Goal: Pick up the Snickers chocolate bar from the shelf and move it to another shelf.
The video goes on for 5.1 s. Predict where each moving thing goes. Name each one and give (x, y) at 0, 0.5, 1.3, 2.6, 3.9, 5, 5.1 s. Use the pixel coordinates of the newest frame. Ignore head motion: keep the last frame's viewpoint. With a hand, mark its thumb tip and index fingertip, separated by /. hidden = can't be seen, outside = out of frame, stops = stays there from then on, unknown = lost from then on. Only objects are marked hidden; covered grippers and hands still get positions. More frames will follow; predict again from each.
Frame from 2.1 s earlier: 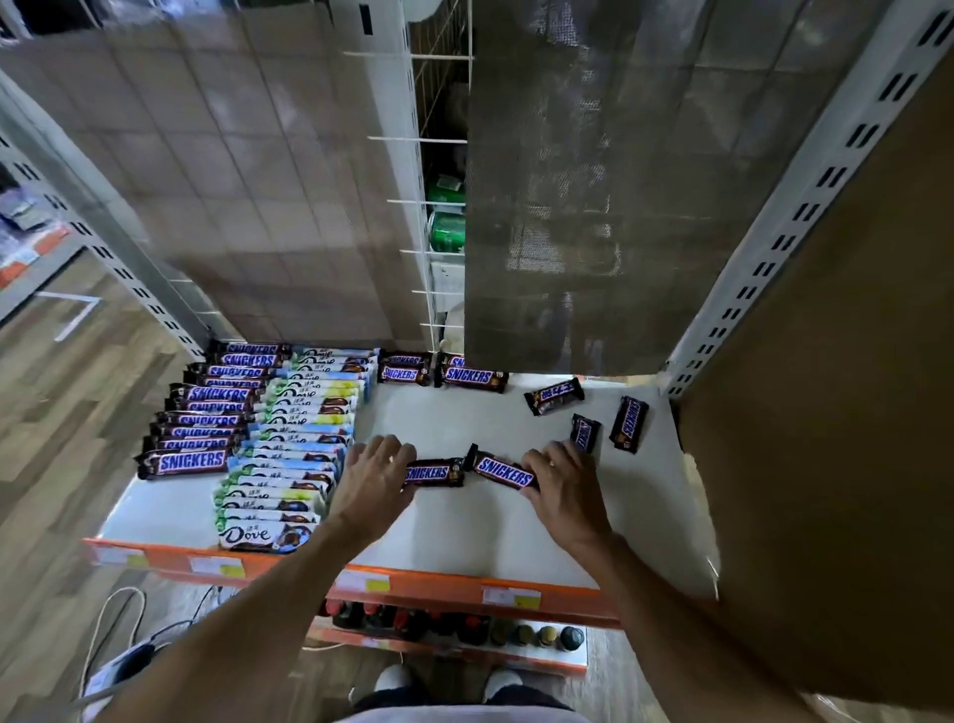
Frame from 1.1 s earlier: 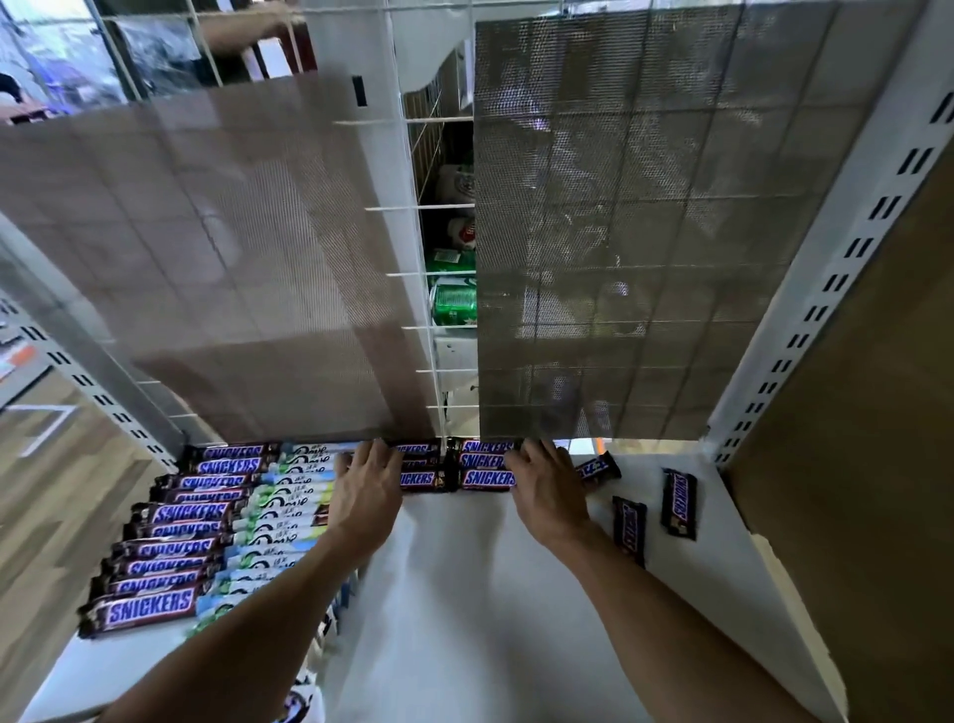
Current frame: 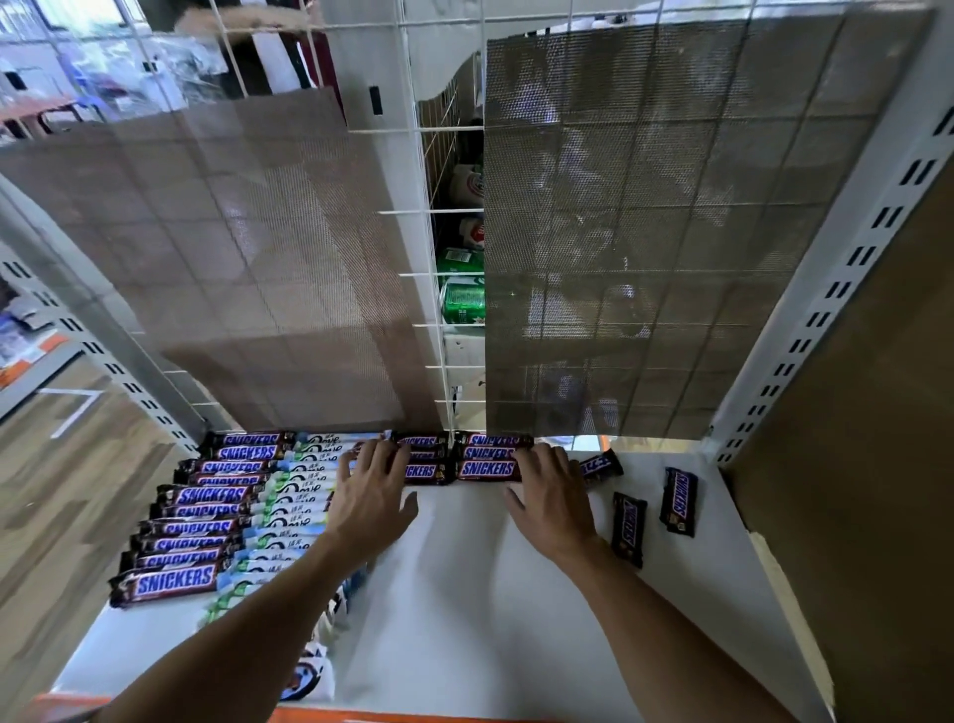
small Snickers bar: (628, 528) (628, 528) (628, 528) (564, 598) (497, 618) stops
small Snickers bar: (678, 499) (678, 499) (678, 499) (650, 582) (606, 608) stops
left hand: (410, 510)/(399, 457) (478, 563)/(465, 483) (651, 635)/(638, 546) (557, 689)/(576, 628) (487, 688)/(464, 648) (479, 686)/(461, 647) (479, 684)/(462, 650)
right hand: (508, 494)/(519, 459) (561, 560)/(580, 489) (680, 626)/(699, 573) (660, 654)/(676, 648) (638, 619)/(634, 599) (638, 623)/(642, 606) (637, 629)/(643, 616)

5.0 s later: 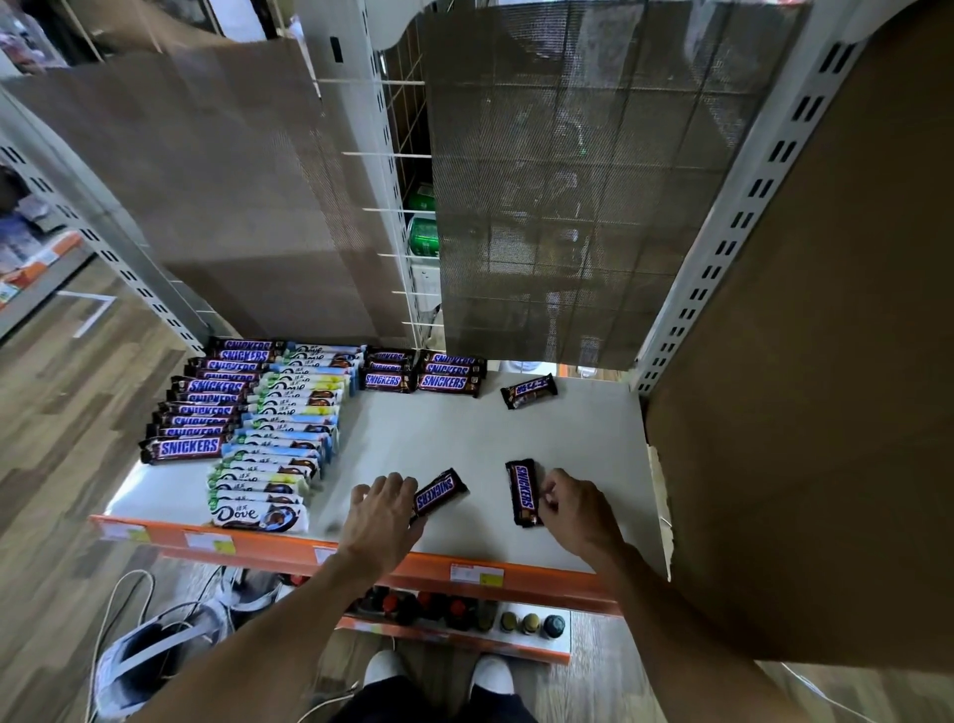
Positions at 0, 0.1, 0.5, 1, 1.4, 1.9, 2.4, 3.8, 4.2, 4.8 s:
small Snickers bar: (435, 493) (436, 493) (432, 494) (427, 495) (417, 497) (429, 499) (419, 492) (388, 394) stops
small Snickers bar: (523, 492) (523, 493) (518, 501) (501, 500) (499, 497) (497, 501) (495, 493) (429, 434) (407, 423) (380, 404)
left hand: (417, 533)/(407, 507) (417, 532)/(407, 509) (412, 534)/(403, 507) (408, 531)/(397, 505) (413, 509)/(400, 517) (421, 534)/(423, 480) (403, 520)/(407, 484) (363, 421)/(372, 396) (370, 410)/(374, 387) (343, 390)/(341, 383)
right hand: (540, 499)/(547, 489) (539, 503)/(546, 495) (536, 499)/(515, 460) (514, 514)/(523, 484) (502, 521)/(524, 494) (505, 526)/(521, 494) (501, 518)/(521, 487) (438, 447)/(447, 435) (422, 427)/(428, 417) (398, 418)/(399, 404)

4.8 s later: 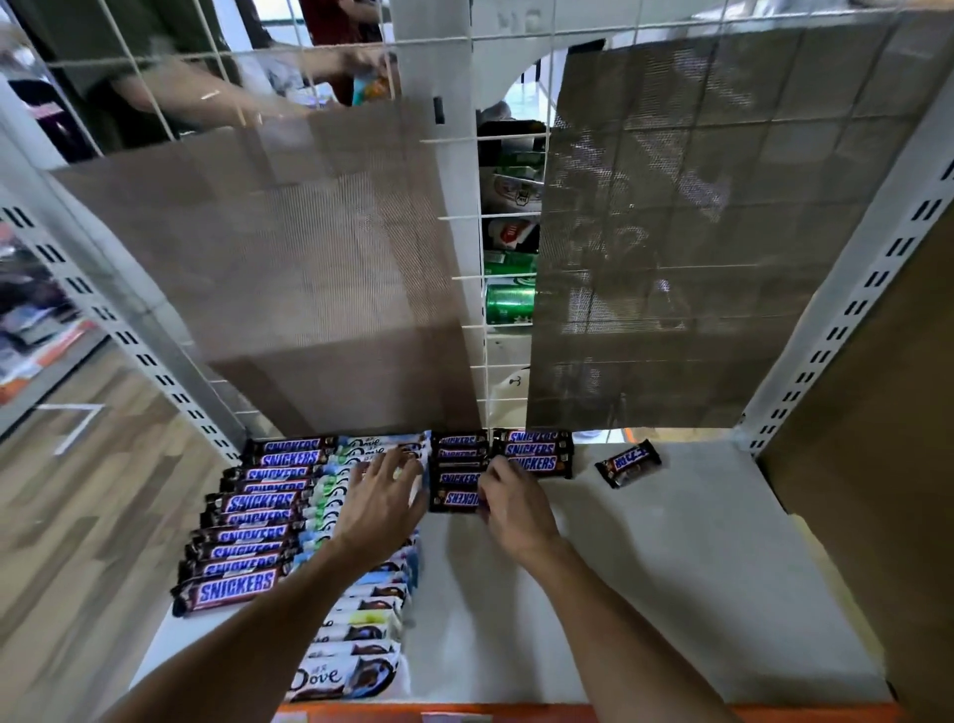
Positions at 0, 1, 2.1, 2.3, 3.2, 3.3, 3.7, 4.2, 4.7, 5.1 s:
small Snickers bar: (628, 464) (628, 464) (641, 504) (648, 549) (660, 589) (660, 585) (664, 580) (648, 585) (595, 586) (552, 577)
left hand: (423, 489)/(415, 479) (476, 537)/(463, 491) (565, 593)/(543, 515) (576, 616)/(558, 537) (600, 645)/(577, 571) (598, 645)/(575, 571) (595, 645)/(572, 574) (591, 647)/(568, 573) (535, 640)/(511, 576) (487, 624)/(464, 572)
right hand: (485, 515)/(485, 497) (543, 531)/(545, 495) (649, 542)/(626, 500) (678, 597)/(644, 553) (680, 604)/(671, 588) (688, 591)/(673, 577) (691, 584)/(695, 578) (676, 622)/(682, 589) (625, 615)/(629, 582) (579, 602)/(582, 571)

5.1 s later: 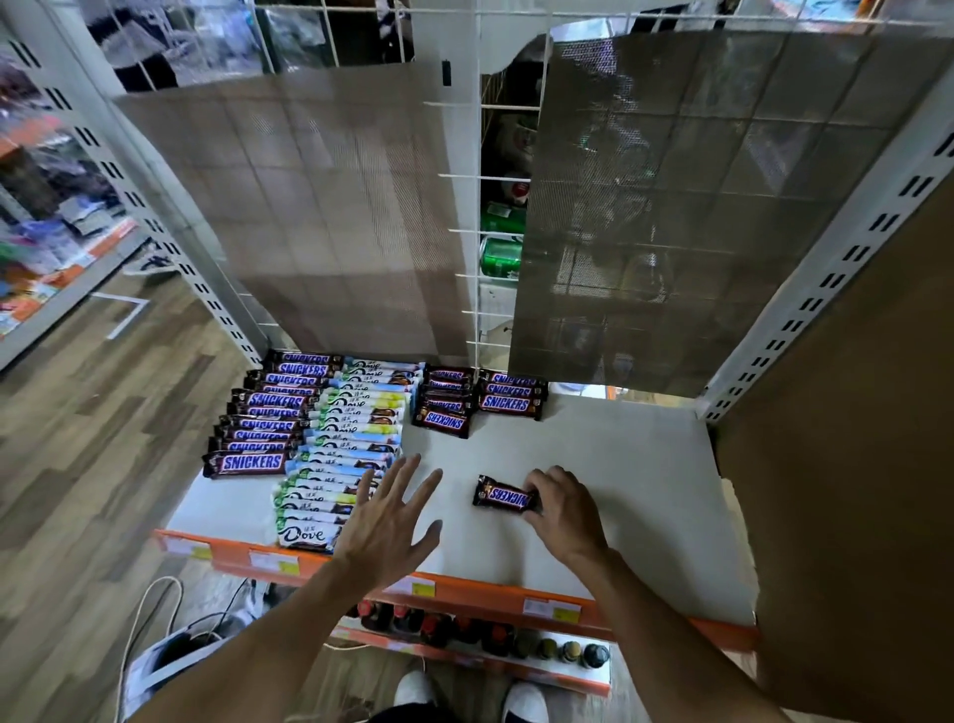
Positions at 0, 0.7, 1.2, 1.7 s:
small Snickers bar: (505, 495) (518, 499) (515, 494) (470, 468)
left hand: (441, 517)/(432, 478) (457, 521)/(449, 481) (448, 511)/(437, 474) (402, 492)/(394, 451)
right hand: (521, 516)/(529, 493) (550, 504)/(522, 473) (527, 515)/(534, 485) (480, 487)/(485, 465)

